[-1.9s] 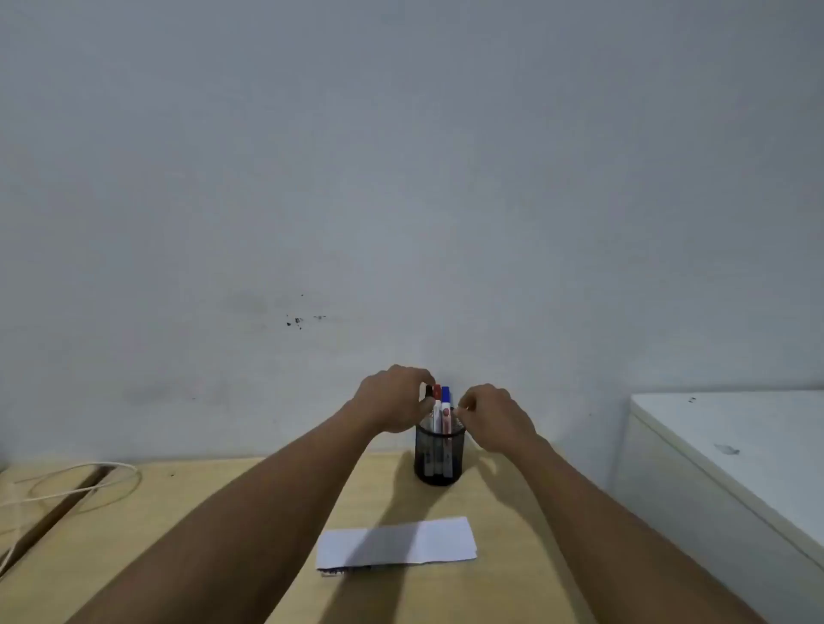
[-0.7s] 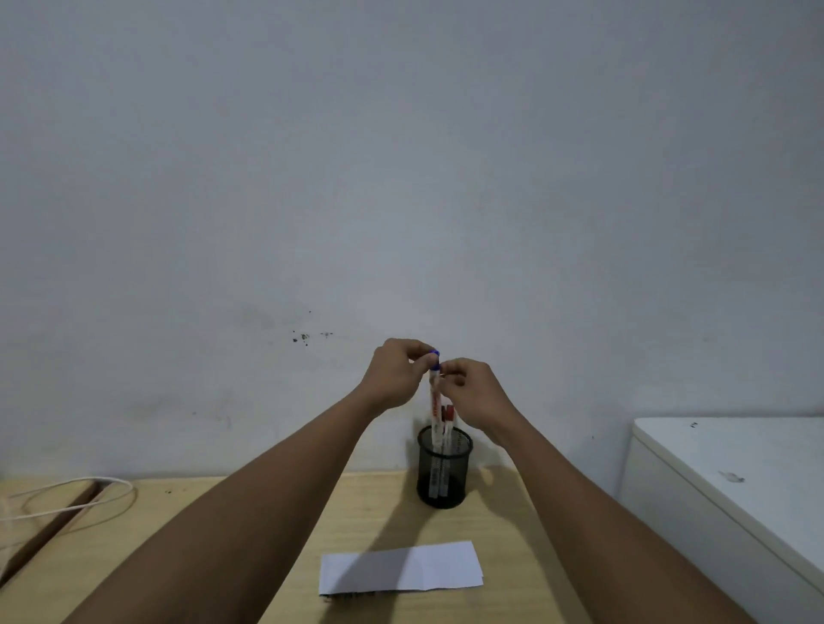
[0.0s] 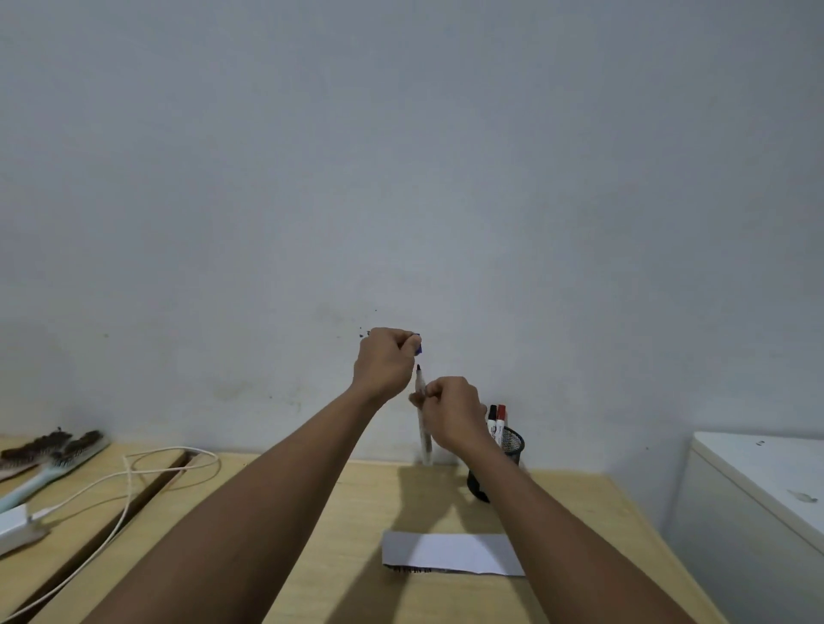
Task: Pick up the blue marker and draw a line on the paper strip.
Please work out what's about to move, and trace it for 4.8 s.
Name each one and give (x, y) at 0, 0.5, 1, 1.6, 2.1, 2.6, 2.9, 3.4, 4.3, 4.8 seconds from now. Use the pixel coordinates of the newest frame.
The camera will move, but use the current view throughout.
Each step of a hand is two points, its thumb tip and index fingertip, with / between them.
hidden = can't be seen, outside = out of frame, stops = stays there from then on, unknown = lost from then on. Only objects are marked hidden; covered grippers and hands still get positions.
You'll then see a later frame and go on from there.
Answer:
blue marker with white barrel: (422, 414) (432, 468) (433, 471) (414, 484) (415, 492) (413, 493) (411, 496) (437, 459) (500, 427) (495, 387)
blue marker cap: (417, 346) (384, 471) (381, 491) (377, 494) (377, 494) (377, 494) (377, 494) (377, 494) (446, 440) (456, 395)
left hand: (412, 338)/(419, 359) (387, 467)/(385, 470) (383, 493)/(371, 480) (389, 550)/(382, 542) (387, 556)/(376, 544) (383, 565)/(375, 543) (381, 567)/(374, 543) (383, 521)/(367, 508) (441, 443)/(447, 432) (464, 399)/(459, 395)
right hand: (421, 396)/(424, 415) (429, 441)/(428, 446) (441, 442)/(449, 434) (394, 499)/(398, 503) (392, 508)/(394, 509) (390, 511)/(394, 516) (390, 515)/(393, 521) (417, 466)/(416, 477) (471, 426)/(461, 436) (494, 382)/(498, 413)

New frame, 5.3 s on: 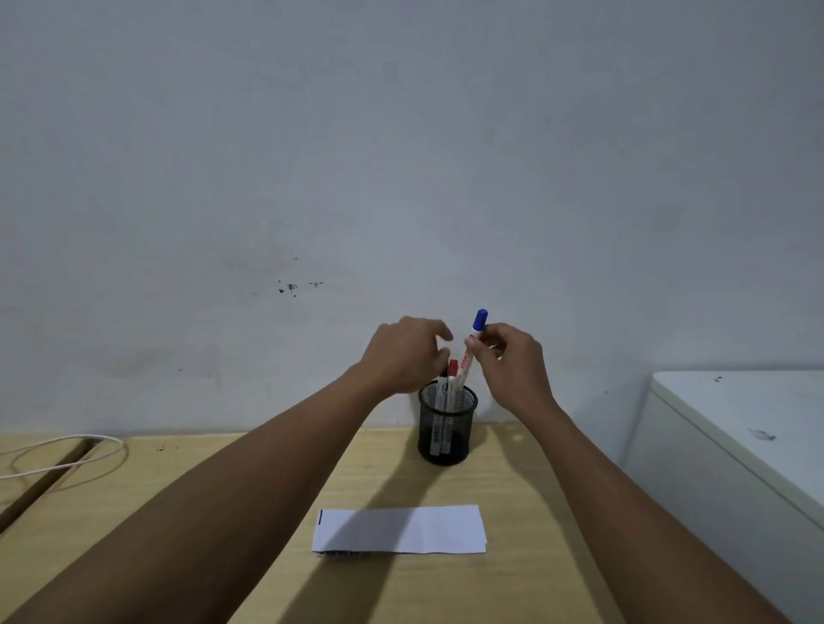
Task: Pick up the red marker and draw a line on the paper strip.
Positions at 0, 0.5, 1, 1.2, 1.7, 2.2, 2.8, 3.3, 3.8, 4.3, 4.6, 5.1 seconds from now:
blue marker with white barrel: (469, 356) (464, 391) (452, 403) stops
red marker with white barrel: (449, 404) (449, 399) (442, 379) (422, 332) (398, 361) (375, 388) (401, 426) (375, 464) (363, 473) (360, 477) stops
blue marker cap: (480, 319) (467, 358) (459, 370) stops
red marker cap: (452, 368) (450, 366) (410, 324) (389, 302) (344, 358) (314, 383) (304, 438) (297, 478) stops
left hand: (452, 345)/(452, 331) (449, 364)/(451, 362) (438, 339)/(440, 332) (383, 290)/(387, 288) (335, 342)/(349, 358) (309, 367)/(321, 389) (296, 470)/(299, 487) (321, 536)/(309, 523) (320, 538)/(307, 542) (321, 540)/(315, 524) stops
right hand: (470, 336)/(473, 336) (460, 370)/(465, 345) (461, 351)/(459, 341) (428, 350)/(430, 347) (365, 352)/(357, 357) (345, 387)/(341, 374) (373, 425)/(369, 425) (343, 479)/(340, 495) (335, 488)/(339, 503) (331, 492)/(331, 501) (330, 492)/(330, 504) (328, 505)/(330, 515)

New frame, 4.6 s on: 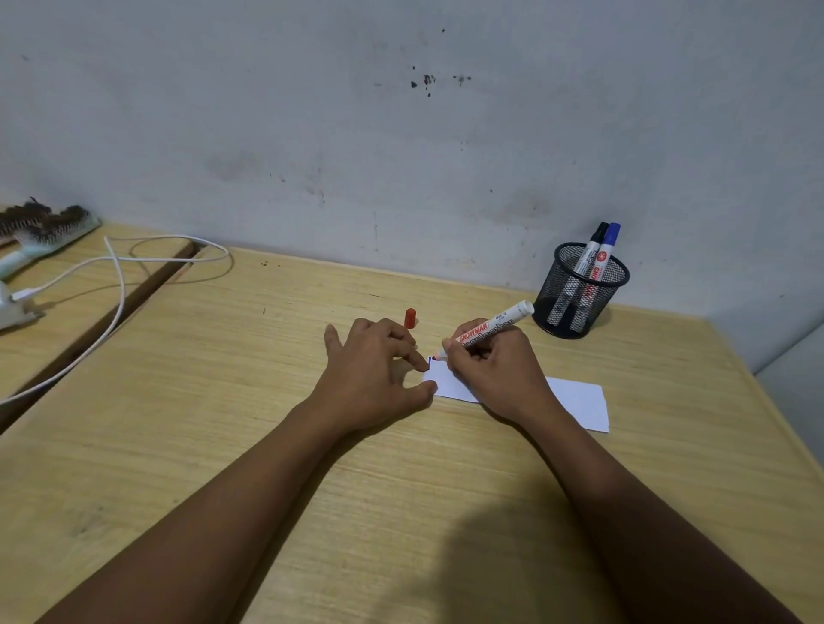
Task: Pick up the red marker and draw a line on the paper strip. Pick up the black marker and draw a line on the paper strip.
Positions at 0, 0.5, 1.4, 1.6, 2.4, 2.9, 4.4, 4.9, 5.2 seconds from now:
red marker with white barrel: (485, 329) (485, 335) (595, 268) (636, 237) (667, 191) (667, 216) hidden (600, 273) (600, 273)
black marker with white barrel: (578, 272) (578, 272) (578, 272) (578, 272) (578, 272) (578, 272) (662, 156) (574, 200) (547, 252)
red marker cap: (409, 318) (409, 318) (458, 281) (516, 256) (639, 150) (691, 171) hidden (615, 233) (615, 233)
black marker cap: (600, 232) (600, 232) (600, 232) (600, 232) (600, 232) (600, 232) (528, 150) (472, 193) (464, 236)
left hand: (436, 382)/(425, 364) (435, 383)/(424, 365) (464, 294)/(460, 283) (515, 268)/(515, 255) (664, 166)/(650, 151) (608, 233)/(601, 207) (559, 118)/(548, 161) (487, 158)/(490, 204) (474, 205)/(478, 247)
right hand: (447, 339)/(446, 350) (445, 351)/(448, 360) (544, 264)/(533, 280) (573, 232)/(549, 253) (634, 190)/(656, 161) (660, 205)/(700, 147) (591, 140)/(565, 157) (517, 191)/(511, 181) (504, 248)/(494, 227)

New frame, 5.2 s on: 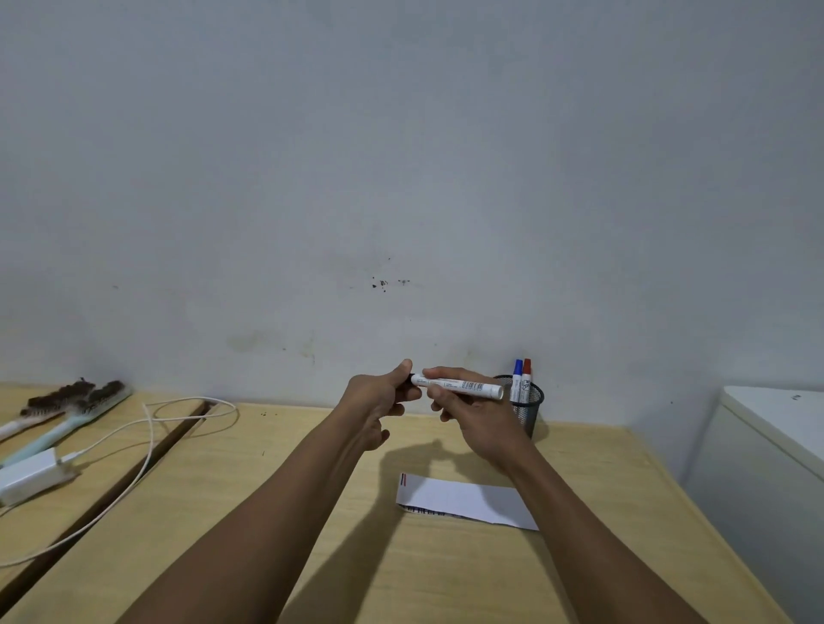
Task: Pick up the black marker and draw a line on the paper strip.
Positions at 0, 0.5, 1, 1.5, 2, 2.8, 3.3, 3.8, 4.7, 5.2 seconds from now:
black marker with white barrel: (456, 386) (451, 427) (466, 422) (472, 449) (441, 445) (440, 451) (441, 454) (460, 418) (501, 373) (500, 368)
black marker cap: (408, 380) (410, 411) (396, 430) (383, 447) (383, 450) (383, 450) (383, 450) (383, 450) (436, 381) (449, 380)
left hand: (413, 359)/(420, 385) (412, 387)/(414, 412) (395, 428)/(393, 437) (392, 445)/(381, 426) (408, 497)/(397, 495) (406, 508)/(394, 493) (406, 508)/(394, 493) (405, 482)/(390, 483) (430, 385)/(434, 379) (441, 375)/(450, 379)
right hand: (431, 386)/(424, 372) (431, 425)/(417, 411) (445, 424)/(439, 408) (448, 447)/(447, 437) (414, 457)/(416, 457) (411, 459)/(415, 477) (414, 465)/(419, 482) (432, 422)/(432, 435) (470, 369)/(460, 383) (469, 363)/(458, 379)

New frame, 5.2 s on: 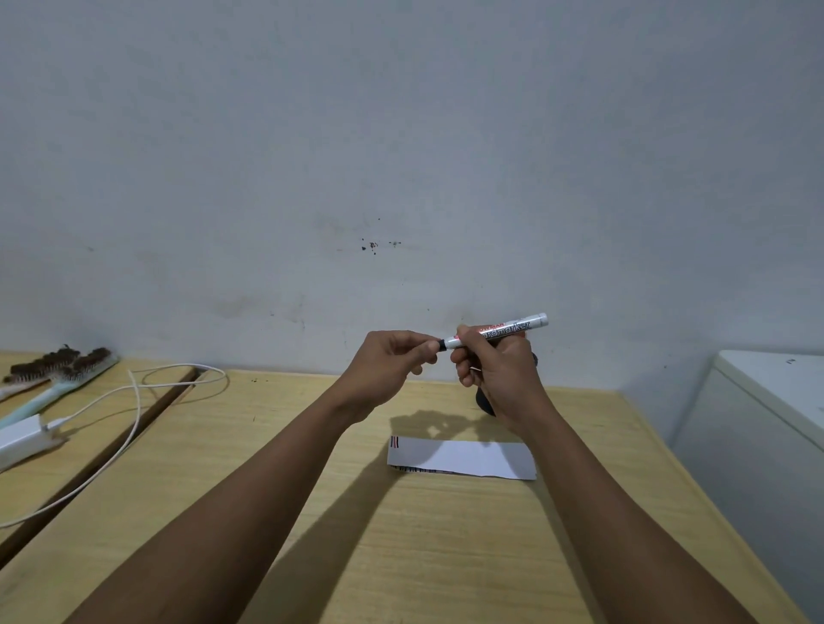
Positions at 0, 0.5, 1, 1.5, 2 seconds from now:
black marker with white barrel: (493, 332) (494, 319) (499, 326) (510, 299) (537, 315)
black marker cap: (440, 345) (436, 331) (445, 328) (492, 278) (545, 280)
left hand: (432, 340)/(442, 344) (434, 315)/(444, 347) (445, 321)/(452, 331) (502, 282)/(498, 275) (512, 364)/(489, 320)
right hand: (461, 328)/(450, 343) (462, 317)/(455, 326) (470, 314)/(458, 333) (501, 300)/(507, 290) (535, 305)/(546, 264)

